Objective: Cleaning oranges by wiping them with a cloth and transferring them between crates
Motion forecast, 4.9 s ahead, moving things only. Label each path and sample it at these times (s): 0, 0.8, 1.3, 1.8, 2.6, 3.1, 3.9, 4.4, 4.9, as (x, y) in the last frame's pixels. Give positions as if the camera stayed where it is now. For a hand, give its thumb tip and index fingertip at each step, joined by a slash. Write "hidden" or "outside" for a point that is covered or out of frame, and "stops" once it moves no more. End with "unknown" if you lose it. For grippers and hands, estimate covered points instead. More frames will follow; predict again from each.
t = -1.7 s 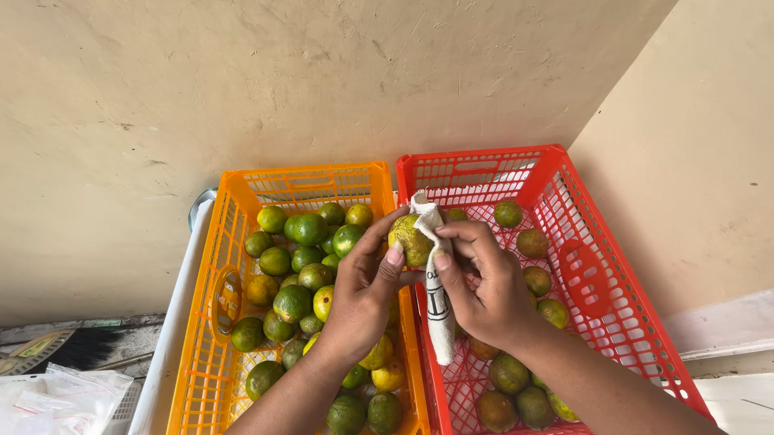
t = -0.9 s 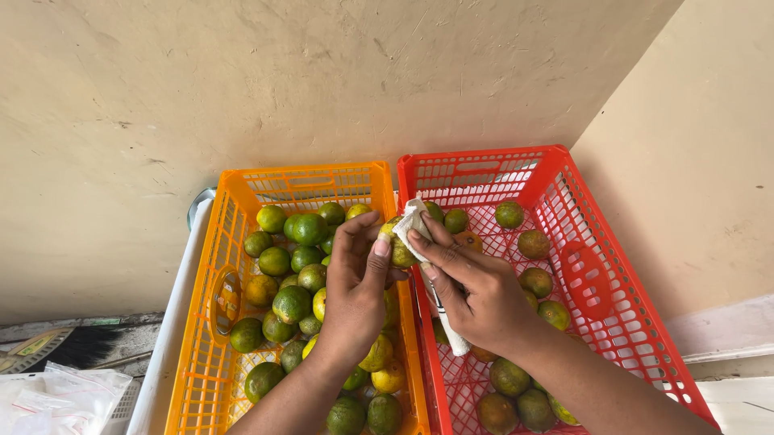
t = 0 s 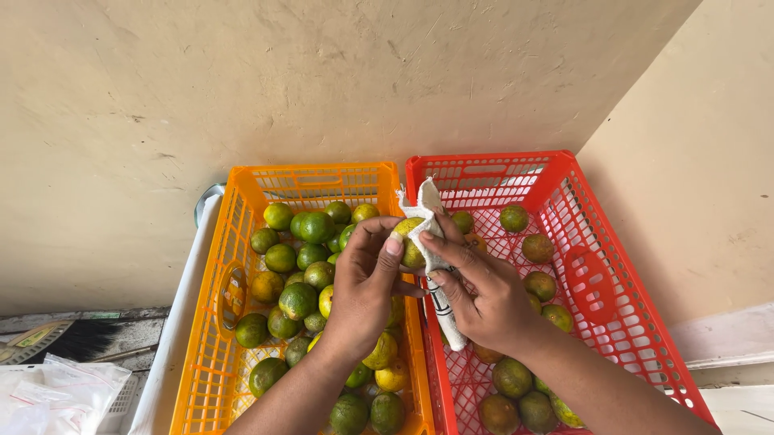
white cloth with black lettering: (439, 273) (449, 287) (441, 274) (445, 277) (440, 267) (443, 280) (450, 275) (446, 276) (453, 288)
mottled yellow orange: (412, 242) (422, 238) (411, 247) (421, 240) (420, 252) (420, 251) (423, 236) (424, 242) (428, 250)
left hand: (399, 239)/(405, 229) (411, 244)/(405, 219) (381, 230)/(407, 225) (413, 248)/(422, 221) (399, 241)/(412, 231) (403, 237)/(419, 226) (408, 243)/(416, 226) (400, 241)/(412, 223) (424, 258)/(419, 230)
right hand: (437, 273)/(427, 235) (449, 264)/(435, 225) (434, 274)/(414, 243) (440, 266)/(429, 238) (440, 275)/(415, 248) (438, 270)/(419, 245) (447, 260)/(431, 231) (447, 266)/(430, 234) (454, 258)/(433, 224)

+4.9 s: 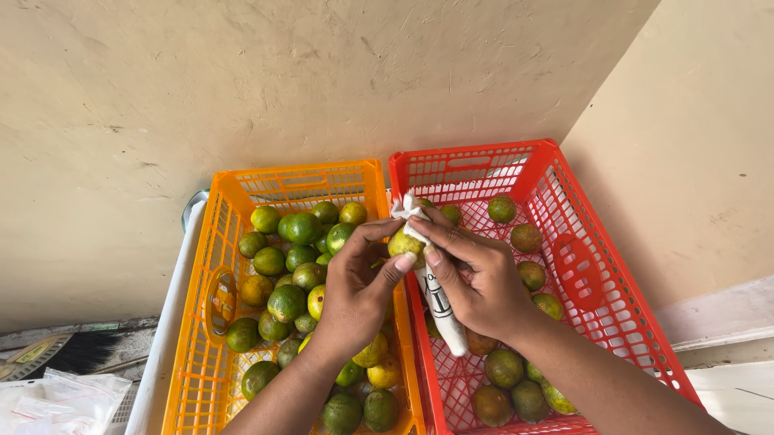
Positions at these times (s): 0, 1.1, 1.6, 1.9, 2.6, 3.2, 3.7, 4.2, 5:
white cloth with black lettering: (433, 283) (431, 269) (426, 266) (434, 287) (427, 268) (437, 283) (443, 267) (445, 268) (445, 279)
mottled yellow orange: (409, 245) (403, 234) (401, 237) (406, 243) (405, 247) (395, 236) (308, 279) (308, 292) (309, 313)
left hand: (406, 254)/(401, 226) (397, 246)/(390, 215) (387, 239)/(396, 209) (396, 243)/(397, 206) (391, 243)/(400, 229) (406, 243)/(395, 214) (365, 283)/(352, 259) (336, 288)/(326, 262) (426, 273)/(409, 220)
right hand: (433, 252)/(411, 219) (426, 257)/(405, 228) (425, 264)/(406, 238) (433, 252)/(408, 222) (426, 265)/(403, 235) (427, 252)/(407, 232) (449, 233)/(430, 218) (443, 237)/(424, 222) (448, 247)/(423, 217)

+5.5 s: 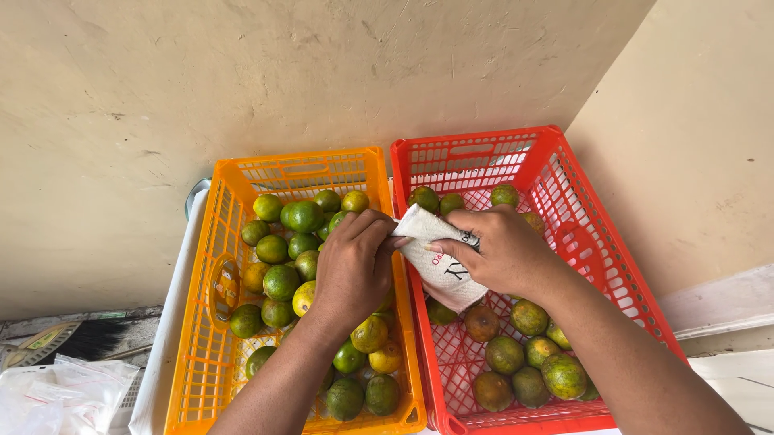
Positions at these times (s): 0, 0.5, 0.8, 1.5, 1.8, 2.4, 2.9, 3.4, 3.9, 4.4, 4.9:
white cloth with black lettering: (440, 259) (470, 210) (468, 284) (491, 272) (480, 301) (500, 280) (501, 280) (488, 301) (448, 275) (462, 266) (420, 252)
green orange: (441, 308) (441, 308) (441, 308) (441, 308) (441, 308) (438, 316) (440, 315) (441, 269) (412, 232) (397, 229) (381, 229)
left hand: (409, 236)/(396, 242) (408, 231)/(398, 218) (409, 234)/(399, 225) (408, 238)/(399, 228) (408, 240)/(400, 228) (408, 240)/(400, 230) (408, 238)/(399, 229) (420, 254)/(418, 231) (427, 253)/(410, 214) (416, 234)/(410, 214) (388, 225)/(408, 239)
right hand: (438, 243)/(453, 245) (485, 229)/(478, 215) (451, 296)/(466, 286) (466, 237)/(484, 235) (445, 307)/(458, 294) (440, 335)/(451, 305) (438, 335)/(449, 306) (439, 283)/(448, 264) (434, 249)/(418, 236) (449, 220)/(437, 200) (430, 234)/(408, 200)

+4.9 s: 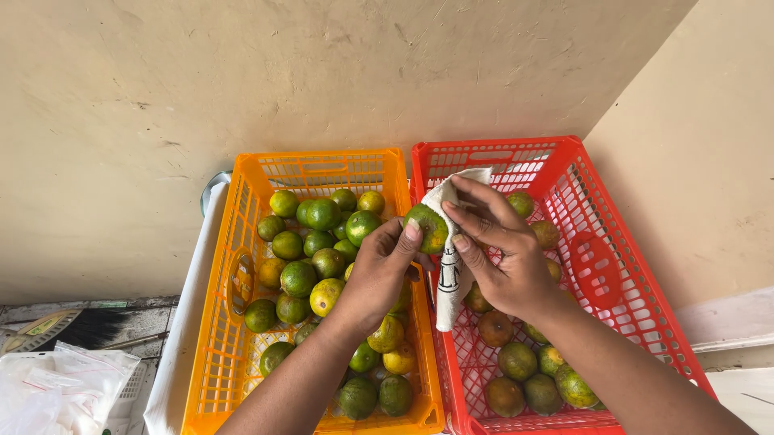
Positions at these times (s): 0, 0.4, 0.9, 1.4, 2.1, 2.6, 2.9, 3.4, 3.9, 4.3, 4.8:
white cloth with black lettering: (450, 254) (443, 251) (448, 263) (451, 264) (459, 272) (458, 267) (453, 264) (462, 269) stops
left hand: (414, 226)/(430, 241) (417, 226)/(418, 234) (423, 233)/(427, 227) (409, 215)/(424, 240) (428, 238)/(425, 202) (432, 242)/(425, 193) (431, 238)/(421, 200) (436, 243)/(425, 199) (437, 244)/(429, 206) (436, 241)/(430, 201) (425, 236)/(431, 196)
right hand: (459, 236)/(440, 201) (447, 252)/(427, 226) (447, 252)/(431, 226) (448, 247)/(429, 230) (458, 244)/(449, 209) (460, 238)/(449, 204) (456, 241)/(441, 212) (465, 236)/(451, 205) (467, 230)/(446, 200) (461, 233)/(445, 200) (460, 234)/(444, 203)

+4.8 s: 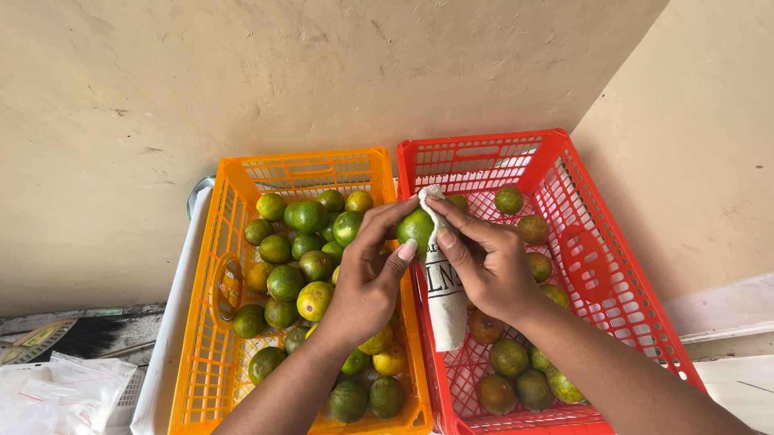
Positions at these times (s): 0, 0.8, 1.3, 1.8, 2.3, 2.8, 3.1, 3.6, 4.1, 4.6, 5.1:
left hand: (408, 237)/(413, 197) (397, 228)/(406, 215) (396, 228)/(405, 213) (406, 230)/(410, 211) (402, 233)/(407, 203) (403, 226)/(407, 210) (410, 233)/(409, 202) (402, 230)/(412, 197) (418, 237)/(412, 198) (396, 231)/(401, 201) (393, 225)/(407, 212)
right hand: (443, 235)/(426, 203) (429, 249)/(414, 219) (433, 248)/(419, 218) (433, 243)/(422, 213) (440, 240)/(427, 208) (433, 244)/(422, 211) (449, 228)/(426, 198) (441, 244)/(424, 215) (436, 246)/(423, 213) (445, 246)/(432, 208) (439, 248)/(425, 208)

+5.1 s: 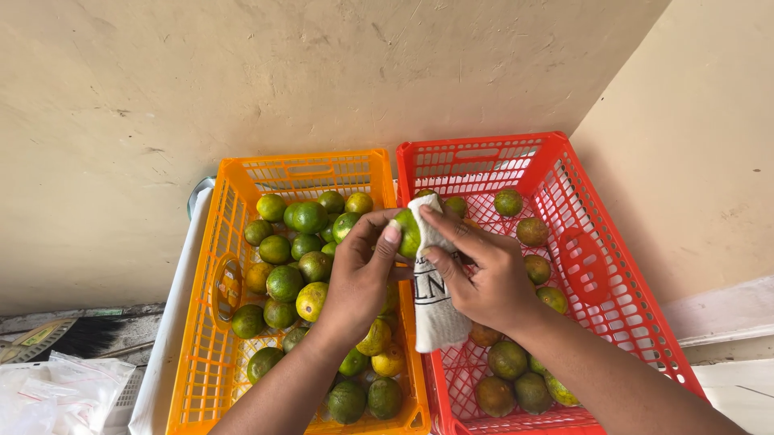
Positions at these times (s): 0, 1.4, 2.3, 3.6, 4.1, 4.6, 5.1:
left hand: (392, 227)/(406, 214) (409, 243)/(408, 204) (391, 227)/(406, 219) (394, 231)/(405, 214) (395, 231)/(404, 211) (410, 245)/(407, 214) (408, 242)/(414, 210)
right hand: (438, 250)/(424, 210) (445, 234)/(427, 200) (425, 254)/(415, 221) (425, 253)/(424, 210) (429, 246)/(425, 207) (430, 249)/(428, 209) (445, 237)/(432, 201)

